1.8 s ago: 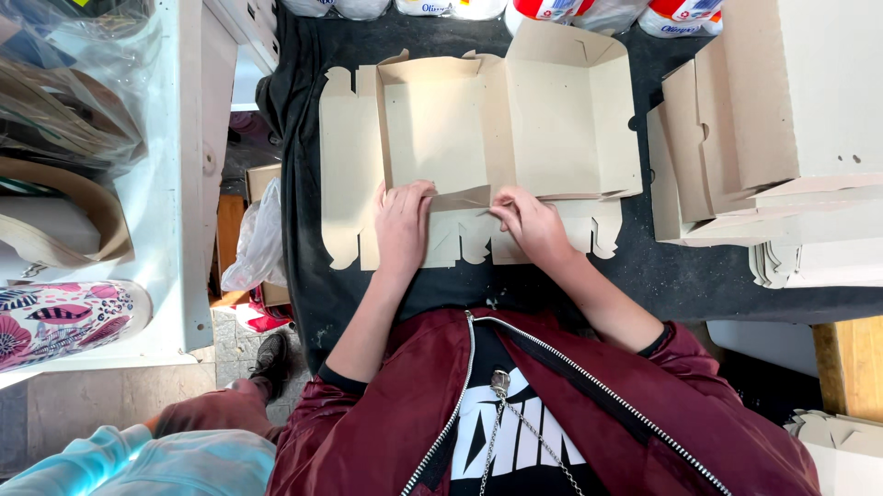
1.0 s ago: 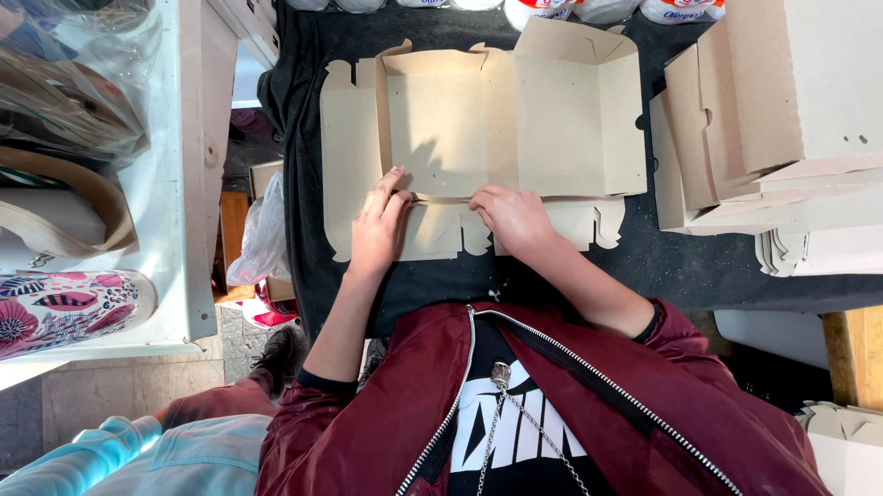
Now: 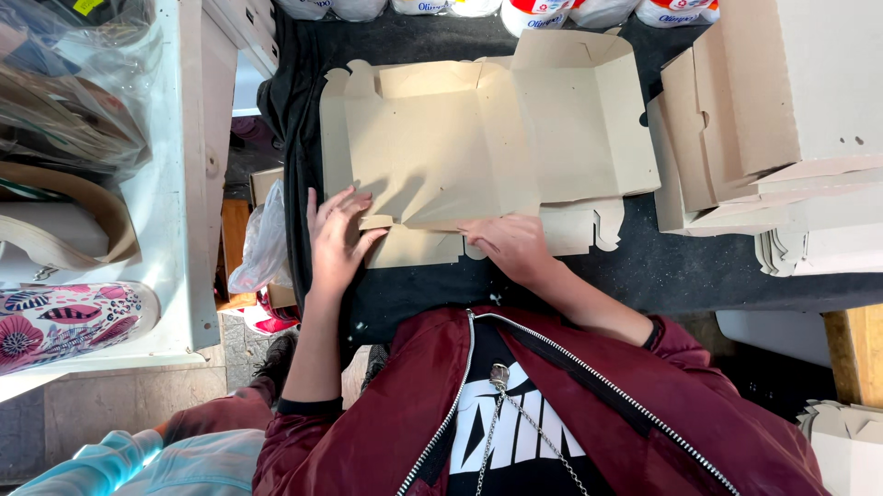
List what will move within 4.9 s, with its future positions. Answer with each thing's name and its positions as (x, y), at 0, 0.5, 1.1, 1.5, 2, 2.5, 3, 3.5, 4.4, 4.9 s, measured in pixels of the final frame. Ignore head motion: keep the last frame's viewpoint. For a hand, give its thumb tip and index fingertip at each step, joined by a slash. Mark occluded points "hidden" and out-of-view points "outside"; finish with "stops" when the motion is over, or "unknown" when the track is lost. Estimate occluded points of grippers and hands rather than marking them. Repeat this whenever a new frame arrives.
brown cardboard clamshell box: (499, 138) (534, 163) (434, 145) (433, 149) (417, 146) (447, 145) (466, 159) stops
left hand: (386, 228)/(368, 204) (412, 256)/(404, 249) (324, 206)/(318, 199) (330, 198)/(325, 190) (342, 196)/(339, 186) (335, 198)/(332, 186) (303, 183)/(317, 177) (359, 222)/(351, 221) (294, 99)/(325, 104) (328, 98)/(332, 75)
right hand: (467, 232)/(470, 244) (560, 238)/(583, 261) (574, 174)/(586, 157) (576, 148)/(563, 157) (552, 162)/(518, 180) (574, 159)/(559, 154) (590, 174)/(629, 142) (608, 175)/(642, 144) (481, 105)/(502, 65) (472, 109)/(484, 75)

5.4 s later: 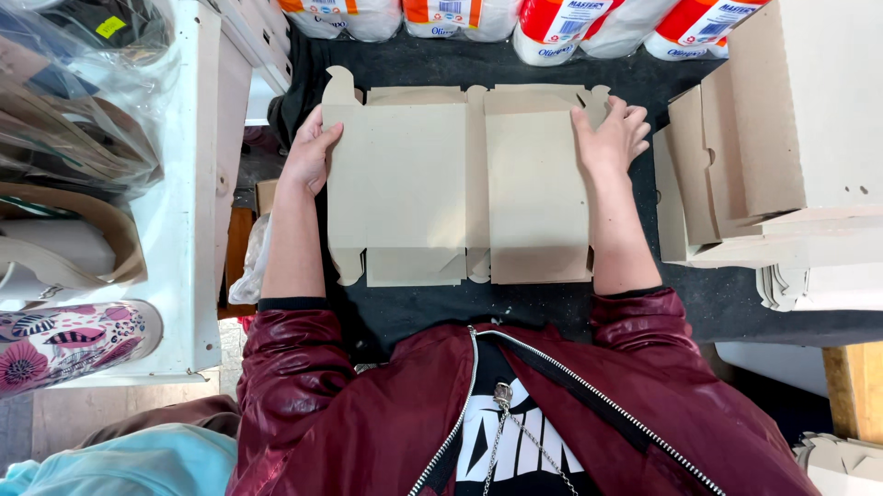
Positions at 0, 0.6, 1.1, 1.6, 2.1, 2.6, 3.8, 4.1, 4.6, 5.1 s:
brown cardboard clamshell box: (475, 179) (483, 174) (477, 180) (477, 184) (460, 177) (459, 172) (453, 178) (450, 184) (455, 189) (470, 195)
left hand: (343, 122)/(346, 102) (334, 119)/(334, 97) (484, 205)/(485, 165) (478, 238)/(475, 199) (459, 257)/(484, 236) (458, 261)/(481, 238) (451, 267)/(452, 256) (456, 264)/(452, 259) (453, 267)/(456, 250) (452, 250)/(467, 229)
right hand: (572, 108)/(606, 100) (623, 107)/(644, 70) (585, 142)/(616, 104) (529, 181)/(554, 144) (462, 73)/(471, 105) (477, 86)/(454, 89) (458, 74)/(454, 76) (457, 86)/(448, 86) (470, 197)/(463, 170) (476, 263)/(478, 221)

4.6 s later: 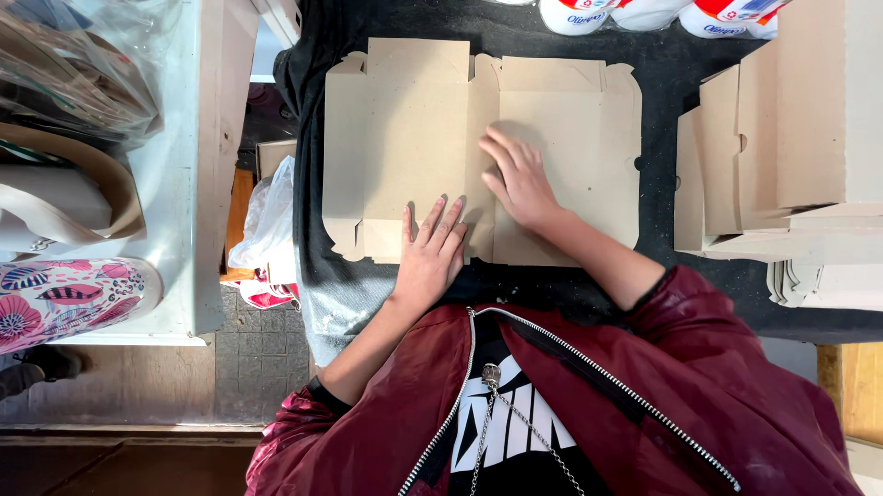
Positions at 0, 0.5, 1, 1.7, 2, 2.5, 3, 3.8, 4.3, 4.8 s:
brown cardboard clamshell box: (481, 158) (502, 172) (504, 172) (537, 150) (512, 175) stops
brown cardboard clamshell box: (835, 103) (835, 103) (835, 103) (835, 103) (835, 103) (835, 103) outside (514, 142) (540, 146) (527, 133)
left hand: (462, 243)/(466, 226) (461, 225)/(478, 205) (367, 103)/(327, 65) (492, 180)/(495, 139) (486, 211)/(490, 170) (479, 249)/(490, 213) (489, 260)/(502, 220) (470, 176)/(430, 140) (470, 160)/(463, 122) (517, 239)/(521, 200)
right hand: (484, 170)/(478, 141) (485, 240)/(491, 196) (500, 217)/(516, 169) (485, 220)/(497, 166) (546, 201)/(570, 160) (656, 240)/(671, 220) (814, 201)/outside (483, 269)/(487, 226) (560, 219)/(606, 149) (520, 220)/(540, 153)

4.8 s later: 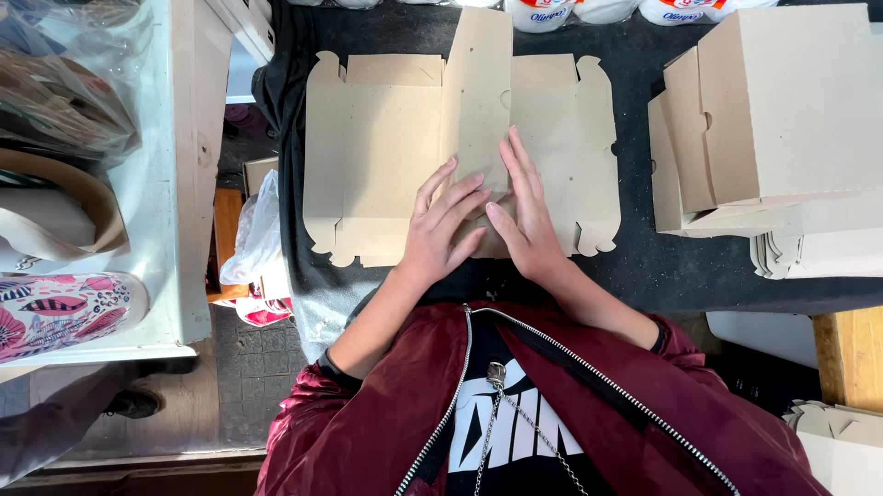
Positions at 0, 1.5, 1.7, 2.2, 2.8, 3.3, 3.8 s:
brown cardboard clamshell box: (477, 117) (451, 121) (461, 125) (452, 121) (425, 130) stops
left hand: (490, 228)/(490, 189) (398, 194)/(370, 161) (366, 174)/(344, 155) (318, 185)/(320, 160) (473, 233)/(496, 206) stops
right hand: (489, 207)/(503, 141) (490, 207)/(514, 128) (525, 189)/(561, 133) (550, 203)/(567, 141) (528, 196)/(548, 162) (504, 212)/(503, 205) (533, 219)/(536, 208)

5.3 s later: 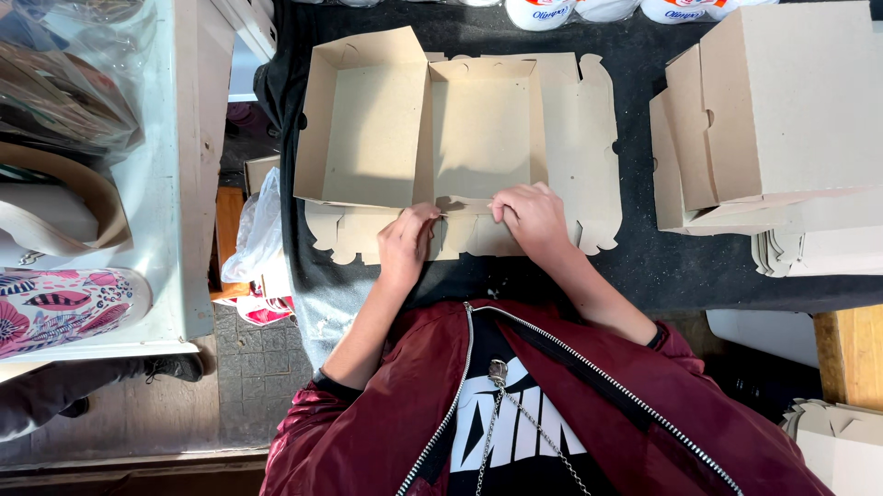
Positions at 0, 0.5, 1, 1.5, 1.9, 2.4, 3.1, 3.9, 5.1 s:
brown cardboard clamshell box: (425, 130) (453, 138) (419, 137) (425, 134) (416, 136) (420, 130) (424, 128) (470, 110) (474, 113)
left hand: (432, 213)/(437, 214) (378, 234)/(365, 209) (367, 263)/(360, 260) (446, 264)/(437, 259) (430, 260)/(430, 258) (423, 242)/(424, 238) (420, 236)/(422, 237) (359, 201)/(284, 160) (426, 194)/(428, 213)
right hand: (500, 202)/(501, 219) (538, 196)/(544, 215) (526, 159)/(531, 169) (480, 235)/(481, 225) (449, 225)/(446, 221) (434, 216)/(440, 218) (428, 218)/(438, 220) (559, 157)/(549, 160) (656, 153)/(625, 101)

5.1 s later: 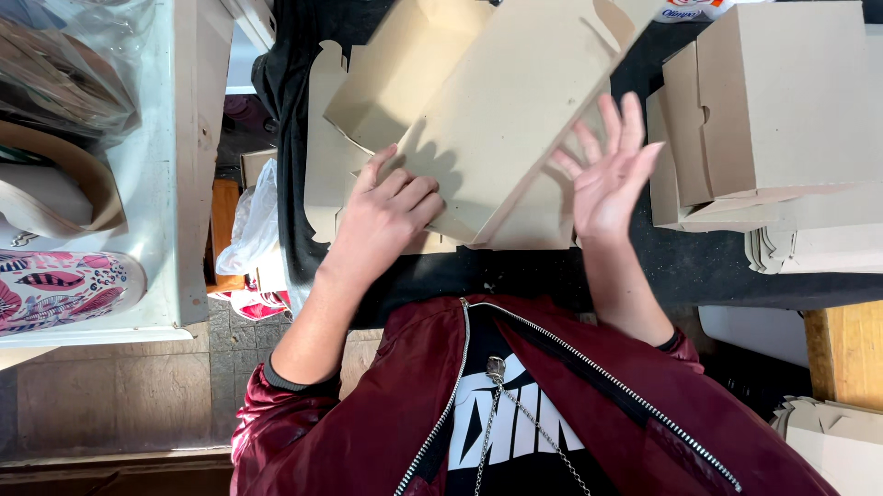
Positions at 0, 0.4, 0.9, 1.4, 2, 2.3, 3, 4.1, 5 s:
brown cardboard clamshell box: (476, 103) (438, 112) (435, 116) (434, 116) (439, 113) (438, 117) (478, 118) (474, 117) (491, 121)
left hand: (426, 184)/(428, 202) (485, 193)/(476, 197) (515, 174)/(516, 183) (511, 176)/(510, 182) (506, 175)/(508, 180) (484, 167)/(492, 161) (427, 189)/(422, 189) (435, 188)/(433, 194) (385, 198)/(390, 202)
right hand: (656, 144)/(625, 94) (548, 152)/(548, 126) (536, 191)/(537, 185) (521, 187)/(528, 189) (545, 190)/(553, 190) (568, 191)/(568, 193) (580, 232)/(584, 225) (461, 200)/(462, 202) (484, 241)/(477, 228)

